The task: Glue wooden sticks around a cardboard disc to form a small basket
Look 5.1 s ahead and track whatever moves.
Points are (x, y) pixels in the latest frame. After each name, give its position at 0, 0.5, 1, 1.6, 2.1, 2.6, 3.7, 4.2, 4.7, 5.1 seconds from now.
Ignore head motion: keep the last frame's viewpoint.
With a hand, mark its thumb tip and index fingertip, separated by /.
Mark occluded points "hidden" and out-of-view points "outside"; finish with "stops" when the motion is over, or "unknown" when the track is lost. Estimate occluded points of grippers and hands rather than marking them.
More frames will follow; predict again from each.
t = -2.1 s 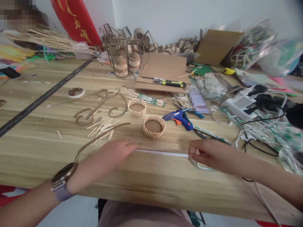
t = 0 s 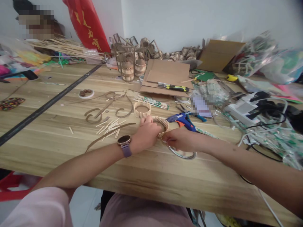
white double-sided tape roll: (182, 151) (175, 152) (170, 153) (214, 153) hidden hidden (178, 152) (178, 151) (179, 151) (180, 153)
large black scissors: (234, 161) (234, 161) (234, 161) (234, 161) (234, 161) (234, 161) (234, 161) (220, 152) (207, 163) (200, 161)
cardboard strip with white tape backing: (161, 136) (161, 135) (161, 137) (180, 129) (218, 145) hidden (121, 153) (120, 154) (120, 152) (123, 149)
left hand: (154, 134)/(155, 138) (158, 134)/(157, 138) (160, 134)/(158, 138) (165, 132)/(165, 129) (210, 144)/(200, 146) (215, 127)/(204, 143) (162, 139)/(160, 145) (162, 139)/(161, 144) (166, 141)/(162, 145) (168, 144)/(167, 147)
right hand: (170, 143)/(166, 148) (168, 146)/(163, 148) (167, 148)/(159, 143) (197, 144)/(194, 149) (228, 145)/(215, 150) (229, 153)/(203, 136) (206, 152)/(200, 146) (222, 154)/(217, 147) (203, 162)/(196, 171) (189, 159)/(188, 169)

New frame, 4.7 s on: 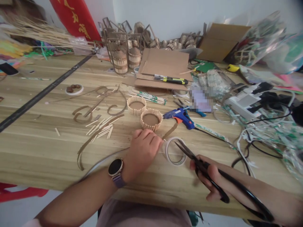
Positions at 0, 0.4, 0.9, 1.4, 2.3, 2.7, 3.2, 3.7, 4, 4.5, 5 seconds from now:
white double-sided tape roll: (176, 151) (178, 154) (177, 154) (174, 153) (177, 153) (177, 152) (177, 134) stops
large black scissors: (208, 170) (201, 171) (196, 177) (198, 172) (198, 177) (195, 175) (202, 170) (211, 149) (217, 148) stops
cardboard strip with white tape backing: (111, 156) (114, 153) (115, 152) (114, 152) (116, 154) (115, 154) (112, 151) (110, 154) (107, 160) (121, 153) (144, 147)
left hand: (161, 141)/(158, 145) (164, 145)/(163, 148) (165, 148)/(163, 154) (163, 146)/(161, 153) (166, 153)/(167, 152) (165, 155)/(168, 152) (160, 144)/(160, 142) (159, 139)/(159, 142) (160, 142)/(162, 149) (168, 159)/(177, 140) (134, 143)/(143, 139)
right hand: (203, 166)/(194, 172) (187, 163)/(185, 171) (180, 165)/(178, 171) (194, 166)/(183, 172) (193, 164)/(177, 179) (190, 162)/(178, 177) (210, 165)/(182, 174) (207, 146)/(205, 138) (163, 159)/(163, 162) (174, 154)/(171, 157) (185, 148)/(184, 154)

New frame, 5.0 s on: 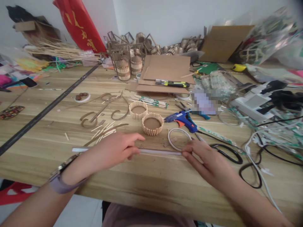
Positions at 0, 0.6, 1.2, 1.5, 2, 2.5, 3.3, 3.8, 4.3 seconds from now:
large black scissors: (219, 150) (219, 150) (220, 153) (220, 154) (184, 148) (176, 141) (178, 143) (178, 148) (169, 163)
cardboard strip with white tape backing: (144, 151) (162, 122) (160, 124) (158, 120) (152, 123) (150, 115) (152, 116) (150, 113) (153, 116)
left hand: (135, 147)/(144, 143) (162, 148)/(165, 137) (164, 147)/(169, 143) (159, 144)/(167, 144) (161, 145)/(160, 141) (153, 139)/(155, 139) (155, 140)/(155, 145) (150, 130)/(151, 137) (155, 137)/(155, 143)
right hand: (186, 152)/(185, 158) (172, 151)/(172, 154) unknown

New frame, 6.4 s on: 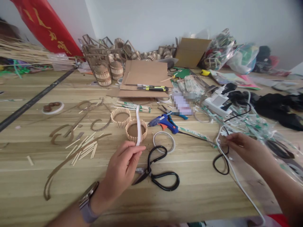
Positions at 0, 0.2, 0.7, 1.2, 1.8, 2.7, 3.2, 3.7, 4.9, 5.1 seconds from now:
large black scissors: (156, 172) (156, 172) (150, 167) (168, 171) (141, 164) (143, 164) (144, 164) (147, 164) (149, 166) (151, 166)
cardboard strip with white tape backing: (139, 126) (139, 126) (130, 129) (123, 133) (124, 132) (125, 133) (125, 133) (125, 133) (130, 138) (131, 138)
left hand: (137, 152)/(145, 150) (137, 150)/(145, 146) (134, 146)/(138, 134) (128, 141)/(126, 124) (131, 143)/(128, 124) (133, 146)/(132, 126) (133, 146)/(132, 126) (134, 146)/(131, 126) (136, 146)/(125, 126) (135, 146)/(124, 126)
right hand: (227, 139)/(228, 140) (225, 140)/(225, 140) (166, 169)/(152, 164) (169, 176)/(158, 156) (146, 170)/(139, 159) (146, 170)/(142, 164) (145, 170)/(143, 165) (145, 170)/(144, 165) (143, 162)/(145, 165) (144, 165)/(145, 167)

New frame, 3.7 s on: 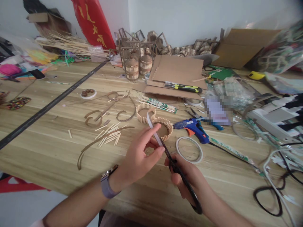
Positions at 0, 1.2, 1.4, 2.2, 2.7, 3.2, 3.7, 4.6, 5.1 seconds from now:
large black scissors: (179, 172) (179, 174) (179, 174) (179, 176) (179, 178) (178, 179) (177, 180) stops
cardboard strip with white tape backing: (154, 131) (158, 137) (158, 137) (158, 139) (160, 141) (160, 141) (158, 138) (162, 140) (162, 139)
left hand: (161, 147)/(161, 125) (164, 147)/(152, 123) (163, 147)/(152, 122) (161, 139)/(156, 150) (165, 146)/(159, 156) (166, 146)/(159, 156) (161, 139)/(155, 149) (168, 146)/(160, 155) (169, 146)/(161, 155)
right hand: (172, 176)/(165, 168) (168, 166)/(165, 169) (166, 169)/(165, 170) (164, 175)/(166, 173) (176, 185)/(162, 171) (177, 186)/(165, 173) (168, 188)/(165, 177) (176, 189)/(160, 171) (175, 185)/(161, 170)

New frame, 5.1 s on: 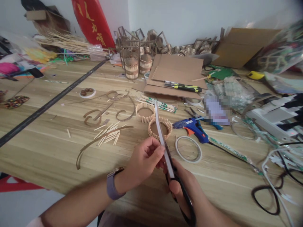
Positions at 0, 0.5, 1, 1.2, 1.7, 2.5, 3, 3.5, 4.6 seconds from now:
cardboard strip with white tape backing: (161, 138) (163, 126) (157, 125) (158, 127) (158, 128) (161, 131) (161, 131) (156, 135) (156, 130)
left hand: (168, 145)/(160, 154) (167, 139)/(165, 122) (162, 145)/(160, 122) (163, 149)/(161, 123) (163, 149)/(159, 123) (165, 154)/(163, 128) (166, 154)/(163, 128) (159, 140)/(160, 129) (163, 147)/(163, 130)
right hand: (174, 185)/(160, 170) (173, 183)/(167, 174) (173, 184)/(166, 174) (173, 182)/(164, 173) (173, 181)/(165, 174) (177, 178)/(163, 171) (175, 179)/(164, 172) (160, 176)/(163, 176) (160, 172)/(165, 173)

